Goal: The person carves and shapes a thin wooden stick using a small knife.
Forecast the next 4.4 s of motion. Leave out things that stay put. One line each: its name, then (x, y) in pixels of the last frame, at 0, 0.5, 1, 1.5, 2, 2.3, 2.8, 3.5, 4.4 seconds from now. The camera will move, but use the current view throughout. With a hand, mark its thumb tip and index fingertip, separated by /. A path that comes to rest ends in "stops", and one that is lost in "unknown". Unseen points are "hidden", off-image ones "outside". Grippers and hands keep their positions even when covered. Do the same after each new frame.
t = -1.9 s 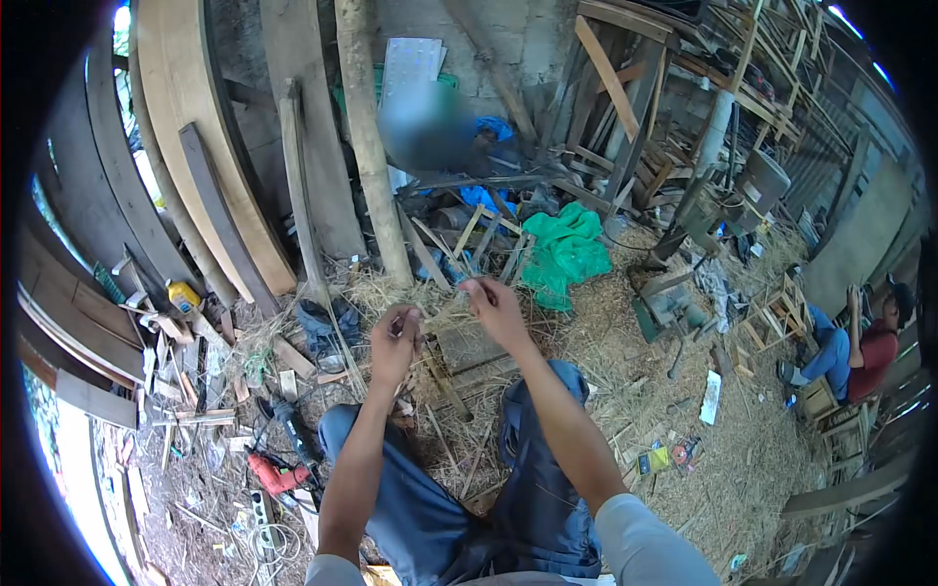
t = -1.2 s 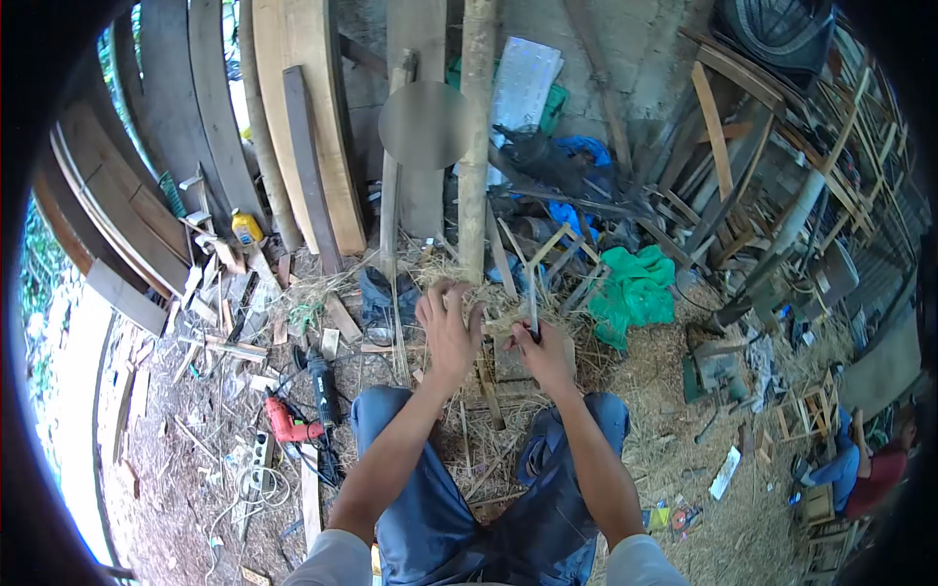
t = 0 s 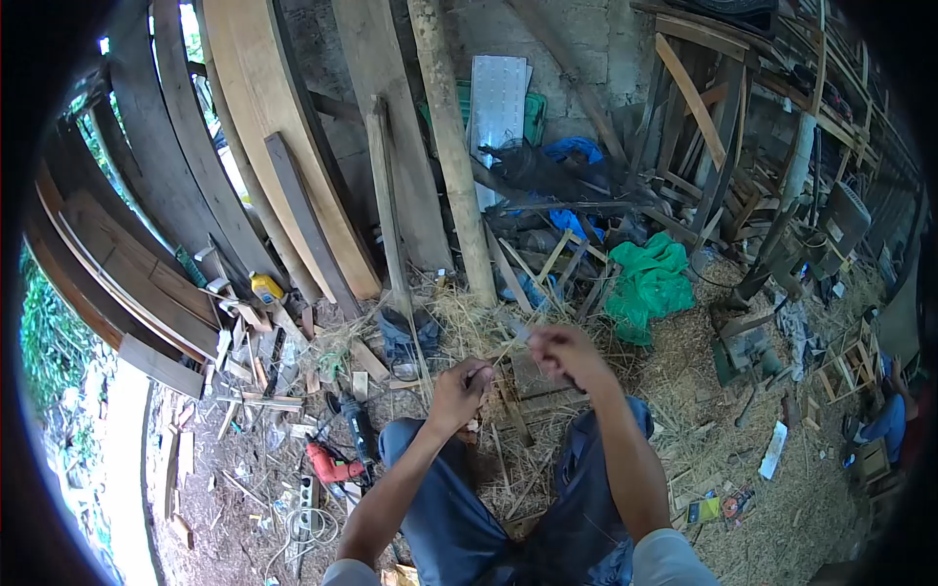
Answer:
small knife with dark handle: (538, 344) (504, 368) (530, 355) (519, 368) (596, 316) (502, 378) (574, 323) (554, 325) (560, 330)
thin wooden stick: (510, 353) (500, 363) (509, 366) (513, 368) (512, 385) (500, 374) (518, 380) (507, 371) (498, 363)
left hand: (487, 371)/(489, 369) (470, 384)/(468, 378) (475, 396)/(477, 388) (488, 391)/(488, 387) (457, 411)/(461, 409) (472, 396)/(474, 394) (467, 413)/(471, 413) (463, 419)/(469, 421) (453, 396)/(462, 403)
right hand: (533, 347)/(528, 347) (499, 362)/(491, 358) (523, 348)/(511, 350) (515, 358)/(512, 365) (587, 302)/(579, 308) (493, 370)/(485, 371) (559, 312)/(553, 322) (549, 317)/(542, 322) (560, 315)/(542, 331)

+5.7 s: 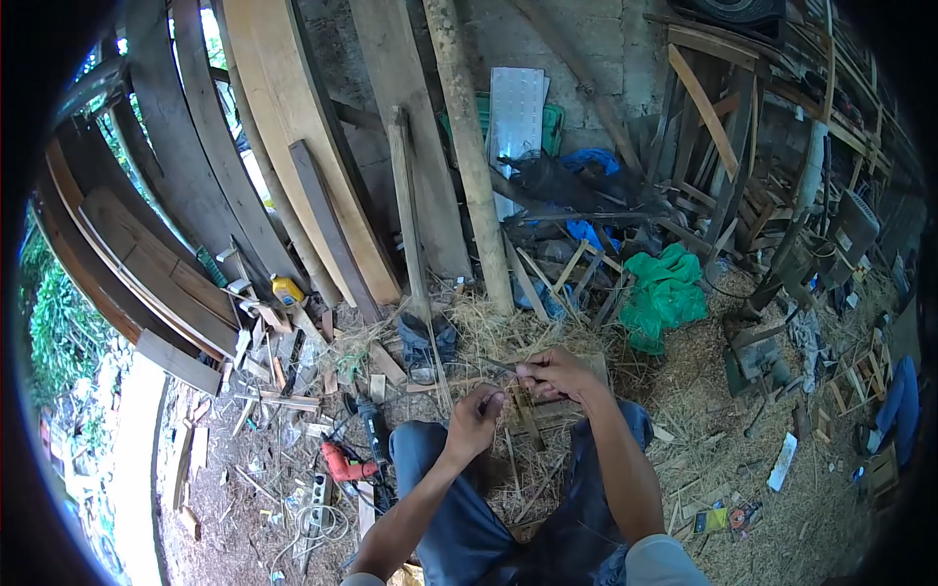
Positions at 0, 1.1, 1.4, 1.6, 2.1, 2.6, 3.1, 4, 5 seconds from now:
small knife with dark handle: (528, 375) (524, 381) (517, 378) (559, 349) (511, 373) (580, 342) (539, 359) (577, 336) (555, 354)
left hand: (500, 397)/(502, 399) (484, 394)/(485, 391) (487, 397)/(489, 393) (484, 403)/(485, 401) (486, 393)/(487, 390) (462, 406)/(463, 404) (481, 405)/(481, 402) stops
right hand: (522, 370)/(520, 378) (511, 368)/(504, 374) (512, 371)/(512, 379) (547, 339)/(541, 345) (509, 369)/(502, 372) (570, 333)/(561, 334) (529, 352)/(523, 361) (565, 332)/(556, 333) (549, 342)/(539, 348)

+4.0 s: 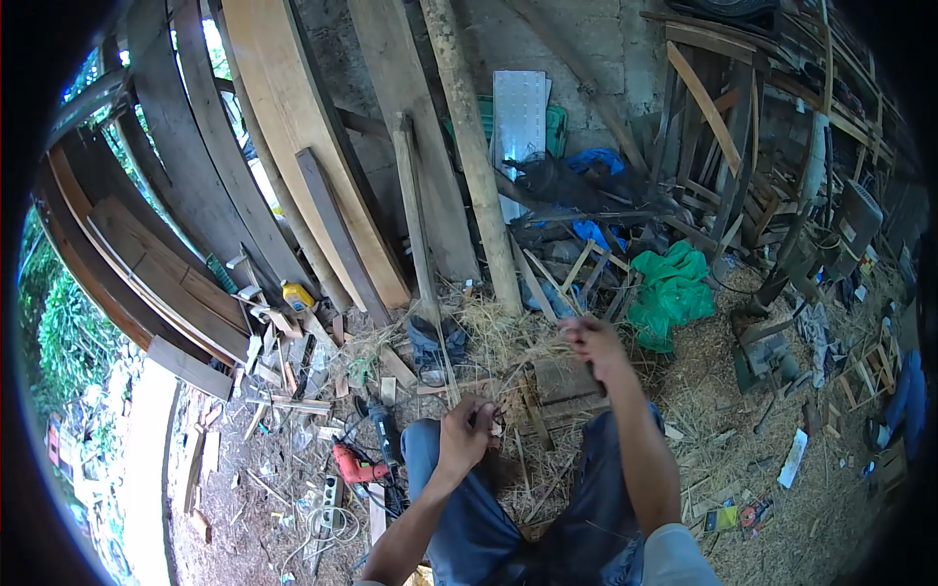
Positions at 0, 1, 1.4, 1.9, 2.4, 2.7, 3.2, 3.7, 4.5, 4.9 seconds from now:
small knife with dark handle: (582, 334) (560, 351) (532, 367) (576, 341) (546, 358) (535, 369) (523, 367) (533, 366) (545, 352) (523, 371)
thin wooden stick: (525, 369) (522, 368) (514, 370) (517, 370) (509, 361) (502, 364) (498, 368) (476, 359) (518, 368) (514, 375)
left hand: (489, 405)/(492, 404) (490, 402)/(491, 401) (493, 392)/(495, 393) (484, 407)/(483, 405) (487, 369)/(489, 366) (484, 362)/(484, 359) (484, 358)/(483, 357) (436, 349)/(437, 347) (507, 389)/(509, 383) (502, 394)/(501, 387)
right hand: (570, 330)/(561, 331) (554, 340)/(544, 346) (525, 363)/(515, 361) (566, 321)/(558, 330) (542, 343)/(531, 347) (517, 373)/(522, 368) (507, 372)/(509, 373) (517, 373)/(521, 371) (530, 353)/(528, 355) (521, 366)/(513, 370)

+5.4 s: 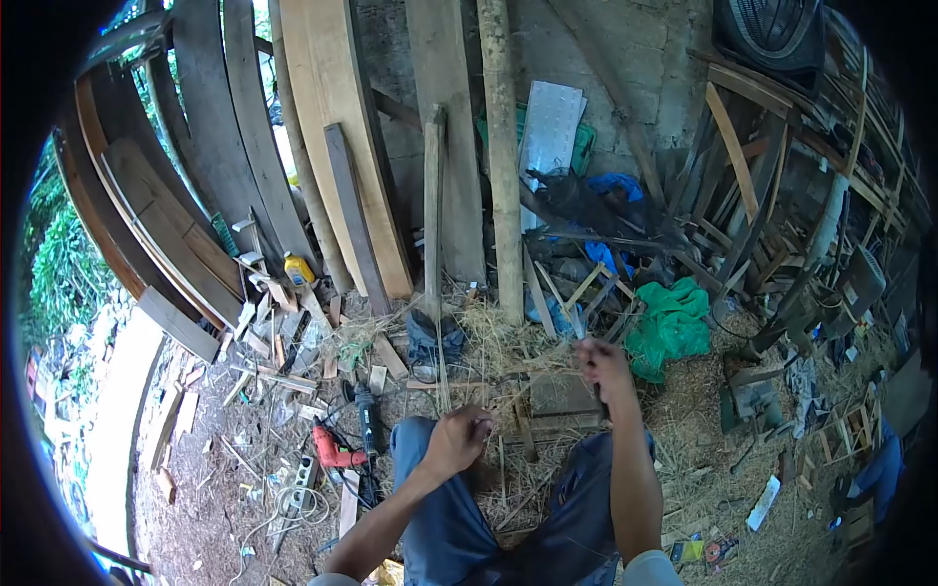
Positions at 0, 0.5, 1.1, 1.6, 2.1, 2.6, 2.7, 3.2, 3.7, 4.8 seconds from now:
small knife with dark handle: (591, 356) (538, 383) (531, 383) (559, 367) (531, 389) (588, 349) (563, 360) (530, 368) (547, 368) (588, 343)
thin wooden stick: (525, 391) (523, 376) (543, 353) (538, 368) (544, 363) (521, 376) (522, 360) (541, 344) (543, 358) (544, 358)
left hand: (488, 421)/(489, 416) (514, 386)/(512, 381) (513, 385)/(509, 379) (500, 397)/(501, 393) (508, 395)/(509, 388) (475, 390)/(475, 385) (491, 379)/(488, 374) (511, 368)/(514, 362) (516, 377)/(522, 368) (511, 382)/(511, 381)
right hand: (581, 345)/(572, 353) (534, 371)/(523, 375) (527, 377)/(519, 375) (555, 362)/(546, 366) (524, 379)/(520, 383) (586, 343)/(580, 345) (562, 350)/(553, 357) (530, 362)/(523, 358) (546, 365)/(540, 363) (585, 335)/(578, 338)

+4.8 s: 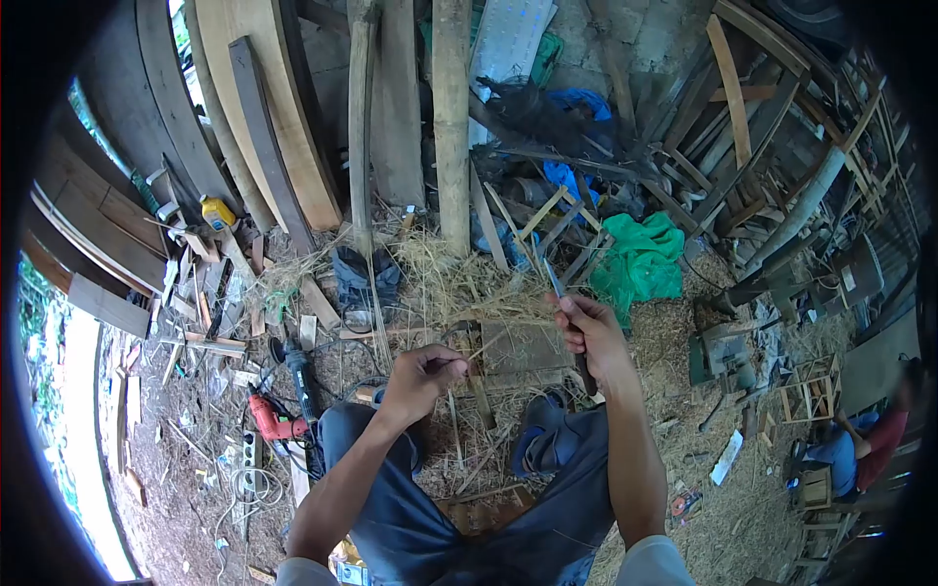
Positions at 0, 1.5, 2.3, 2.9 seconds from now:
small knife with dark handle: (567, 312) (477, 344) (602, 318) (508, 358)
thin wooden stick: (506, 331) (470, 294) (501, 375) (430, 285)
left hand: (462, 366)/(462, 362) (450, 336)/(448, 330) (441, 405)/(438, 403) (458, 336)/(459, 332)
right hand: (565, 302)/(553, 303) (482, 337)/(467, 325) (602, 290)/(586, 296) (482, 358)/(487, 350)

